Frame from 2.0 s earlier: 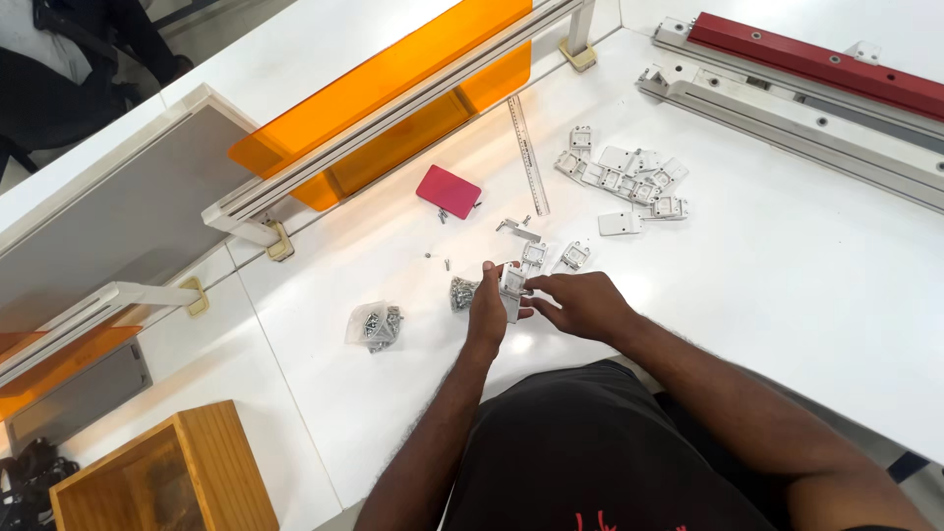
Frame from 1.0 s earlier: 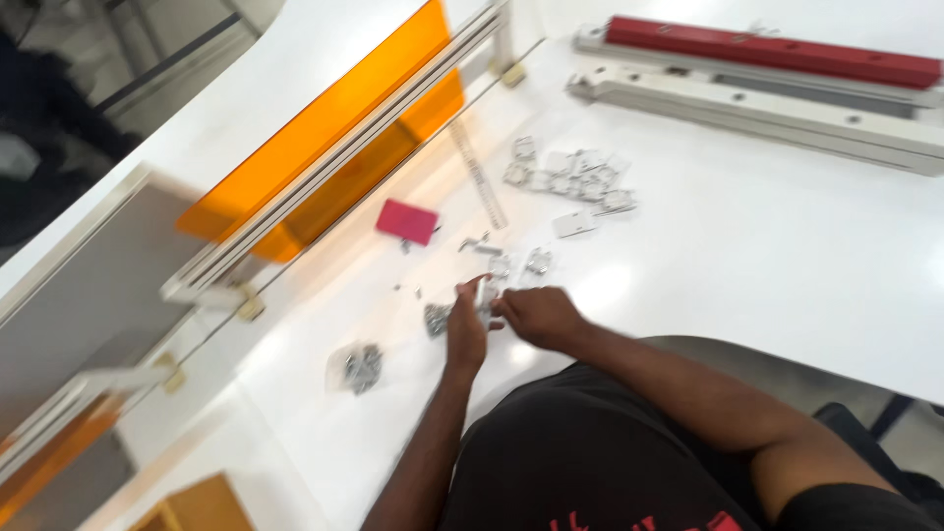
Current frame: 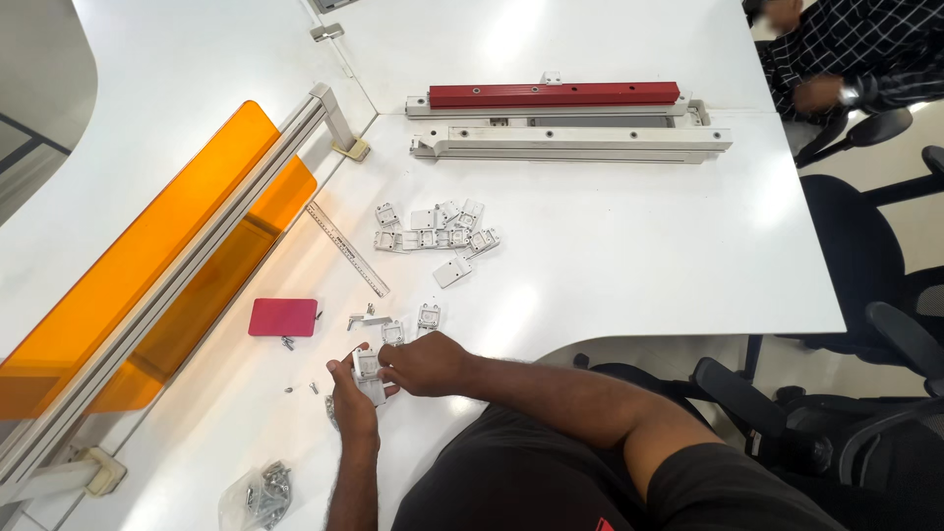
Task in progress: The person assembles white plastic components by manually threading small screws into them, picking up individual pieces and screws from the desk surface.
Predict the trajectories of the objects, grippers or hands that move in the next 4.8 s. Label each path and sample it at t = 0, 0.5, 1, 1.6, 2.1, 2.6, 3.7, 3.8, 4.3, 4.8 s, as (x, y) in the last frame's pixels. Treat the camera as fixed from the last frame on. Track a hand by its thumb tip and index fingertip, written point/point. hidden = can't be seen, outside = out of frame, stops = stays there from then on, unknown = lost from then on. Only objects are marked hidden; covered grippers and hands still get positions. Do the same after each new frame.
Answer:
white plastic bracket: (369, 373) (359, 367) (343, 354) (343, 324) (331, 330) (318, 346) (328, 365) (328, 365) (322, 362) (329, 364)
left hand: (328, 361)/(368, 345) (320, 355)/(358, 339) (305, 341)/(341, 329) (320, 317)/(337, 304) (291, 319)/(328, 309) (275, 342)/(316, 322) (287, 362)/(324, 341) (286, 361)/(324, 340) (278, 360)/(317, 339) (291, 358)/(319, 345)
right hand: (385, 375)/(394, 365) (377, 373)/(383, 359) (353, 355)/(375, 358) (357, 312)/(356, 330) (339, 336)/(353, 326) (330, 335)/(349, 344) (391, 314)/(385, 307) (367, 323)/(365, 315) (318, 363)/(314, 355) (323, 369)/(321, 361)

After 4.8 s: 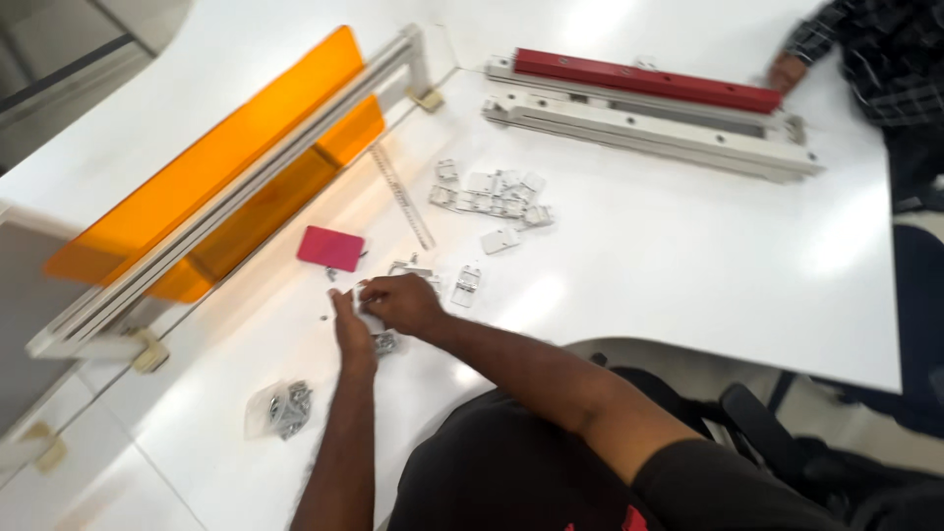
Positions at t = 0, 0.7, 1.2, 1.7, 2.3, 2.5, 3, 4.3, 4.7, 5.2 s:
white plastic bracket: (364, 307) (364, 309) (363, 311) (370, 323) (371, 310) (370, 311) (387, 310) (398, 289) stops
white plastic bracket: (537, 215) (537, 215) (537, 215) (537, 215) (537, 215) (537, 215) (537, 215) (527, 214) (523, 215) (381, 332)
left hand: (331, 293)/(356, 287) (328, 305)/(363, 300) (322, 296)/(361, 286) (327, 299)/(376, 298) (355, 302)/(363, 289) (346, 304)/(371, 299) (365, 298)/(390, 307) (384, 302)/(375, 288) (367, 310)/(361, 302) (346, 325)/(370, 327)
right hand: (364, 308)/(363, 300) (359, 308)/(376, 307) (359, 309)/(366, 306) (377, 324)/(377, 312) (381, 304)/(387, 321) (374, 315)/(390, 326) (391, 311)/(405, 322) (534, 229)/(530, 204) (527, 228)/(534, 205) (384, 341)/(395, 330)

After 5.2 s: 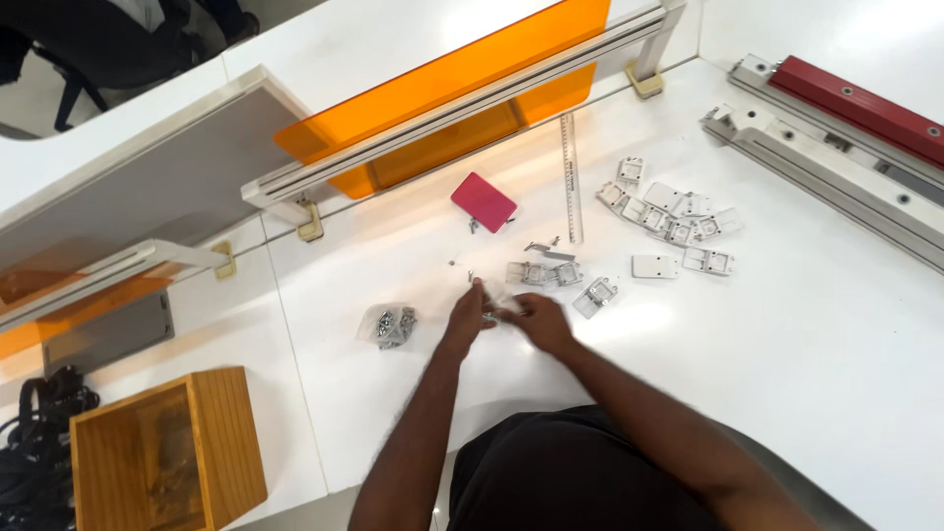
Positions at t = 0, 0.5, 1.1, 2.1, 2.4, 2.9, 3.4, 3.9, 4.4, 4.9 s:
white plastic bracket: (500, 304) (399, 339) (378, 338) (460, 296) (503, 296) (539, 298) (538, 296) (500, 303) (492, 293) (496, 295)
small metal screws: (474, 226) (474, 226) (470, 231) (528, 295) (535, 288) (541, 296) (548, 287) (553, 279) (523, 273) (513, 267)
left hand: (472, 282)/(490, 291) (379, 327)/(420, 323) (363, 335)/(408, 332) (452, 260)/(495, 271) (490, 253)/(531, 267) (517, 255)/(551, 270) (520, 257)/(550, 272) (481, 262)/(519, 272) (473, 254)/(514, 263) (475, 254)/(515, 263)
right hand: (500, 315)/(512, 307) (436, 322)/(447, 323) (471, 246)/(470, 227) (536, 299)/(530, 300) (541, 298)/(538, 300) (545, 308)/(544, 297) (541, 298)/(546, 308) (557, 286)/(553, 278) (532, 279)/(539, 260) (520, 271)/(518, 259)

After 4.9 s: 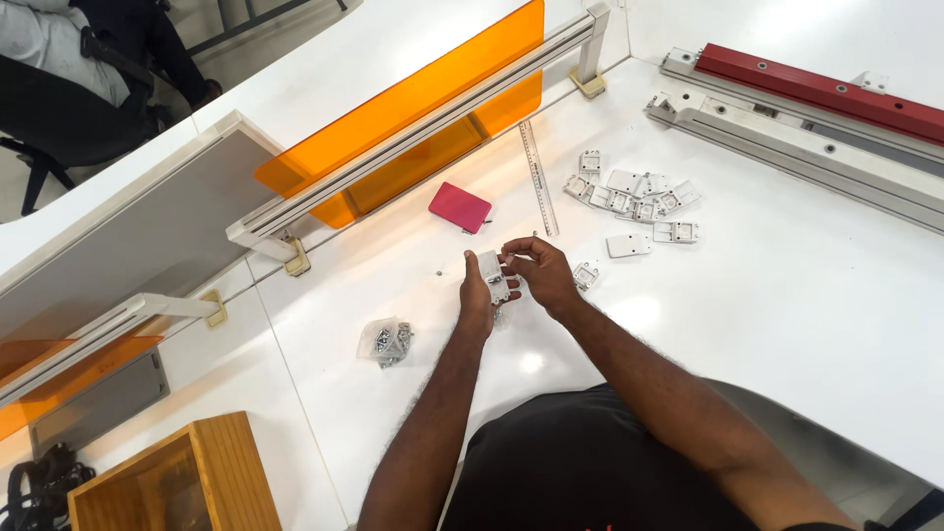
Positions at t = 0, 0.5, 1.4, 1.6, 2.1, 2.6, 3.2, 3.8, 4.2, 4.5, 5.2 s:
white plastic bracket: (493, 276) (490, 270) (493, 274) (491, 276) (487, 274) (485, 284) (485, 284) (492, 295) (497, 291) stops
small metal screws: (503, 260) (500, 270) (500, 276) (498, 280) hidden hidden hidden hidden hidden hidden hidden
left hand: (467, 253)/(504, 258) (463, 248)/(504, 251) (468, 250)/(507, 258) (466, 252)/(506, 261) (462, 250)/(498, 262) (467, 255)/(497, 273) (461, 258)/(493, 276) (473, 264)/(492, 279) (479, 266)/(502, 280) (481, 267)/(507, 291) (487, 270)/(506, 289)
right hand: (511, 261)/(507, 251) (506, 273)/(509, 264) (505, 283)/(506, 272) (505, 286)/(502, 278) (497, 279)/(504, 277) (504, 293)/(502, 296) (488, 291)/(493, 293) (501, 304)/(507, 299) (504, 288)/(513, 308) (504, 306)/(515, 303) (508, 281)/(525, 314)

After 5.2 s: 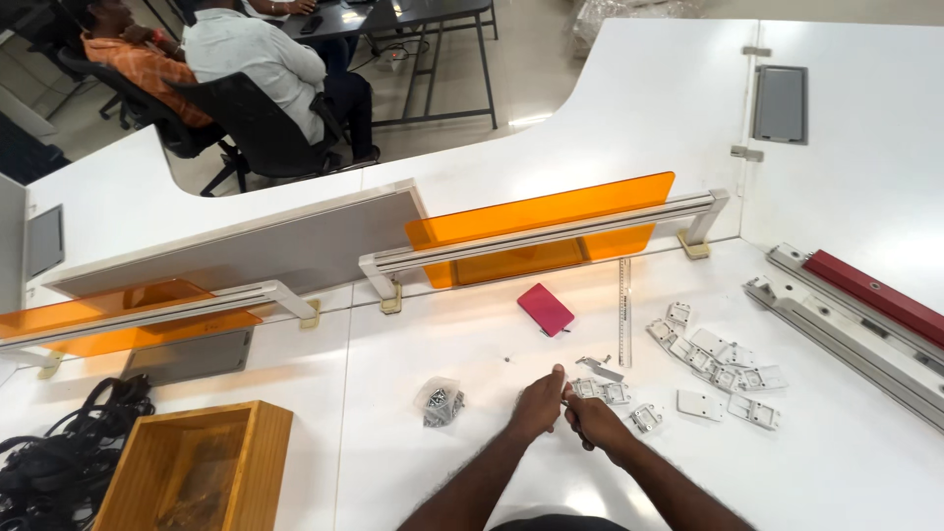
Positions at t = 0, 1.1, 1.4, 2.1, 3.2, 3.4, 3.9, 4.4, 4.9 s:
white plastic bracket: (563, 395) (564, 387) (572, 388) (565, 389) (556, 403) (560, 402) (559, 405) (560, 401) (574, 424)
left hand: (558, 368)/(567, 392) (553, 359)/(574, 386) (557, 361)/(577, 388) (556, 360)/(575, 386) (546, 371)/(566, 402) (550, 373)/(567, 401) (549, 375)/(567, 404) (550, 371)/(568, 398) (569, 394)/(571, 415)
right hand: (571, 386)/(577, 424) (578, 408)/(575, 389) (576, 400)/(581, 404) (572, 396)/(578, 409) (564, 416)/(568, 409) (566, 408)/(571, 421) (564, 418)/(570, 417) (568, 424)/(569, 402) (576, 418)/(567, 441)

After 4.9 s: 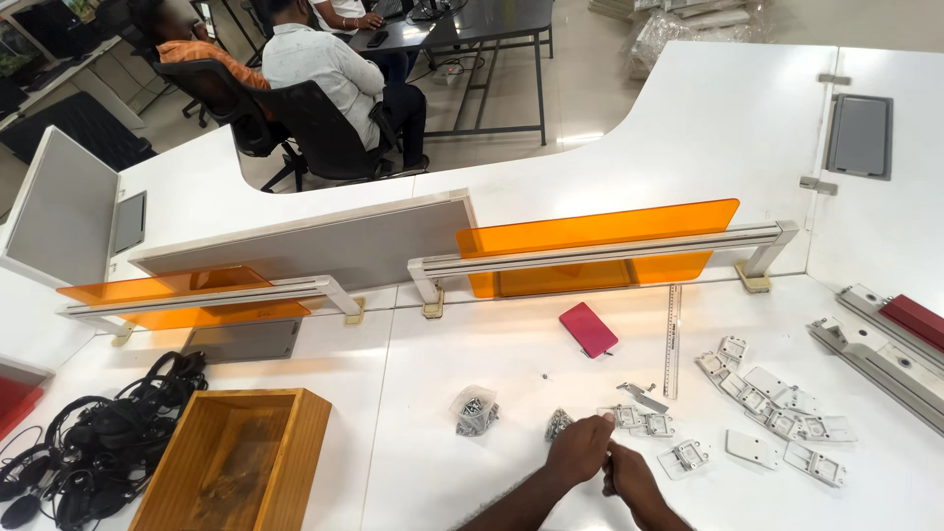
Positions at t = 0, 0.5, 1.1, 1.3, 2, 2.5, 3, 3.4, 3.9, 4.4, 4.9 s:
white plastic bracket: (609, 447) (599, 446) (594, 459) (590, 476) (609, 489) (623, 479) (658, 500) (627, 494) (629, 459) (621, 454) (653, 415)
left hand: (607, 415)/(607, 437) (595, 415)/(603, 448) (590, 424)/(598, 450) (590, 435)/(600, 465) (621, 479)/(598, 456) (632, 464)/(612, 461) (656, 489)/(641, 498) (619, 471)/(621, 495) (625, 446)/(623, 440) (607, 443)/(604, 452) (602, 467)/(601, 471)
right hand: (612, 441)/(600, 465) (600, 463)/(608, 466) (600, 469)/(610, 471) (602, 481)/(611, 482) (612, 467)/(599, 487) (630, 475)/(627, 460) (650, 471)/(637, 462) (636, 465)/(623, 469) (646, 446)/(632, 453) (645, 447)/(629, 472) (649, 436)/(641, 437)

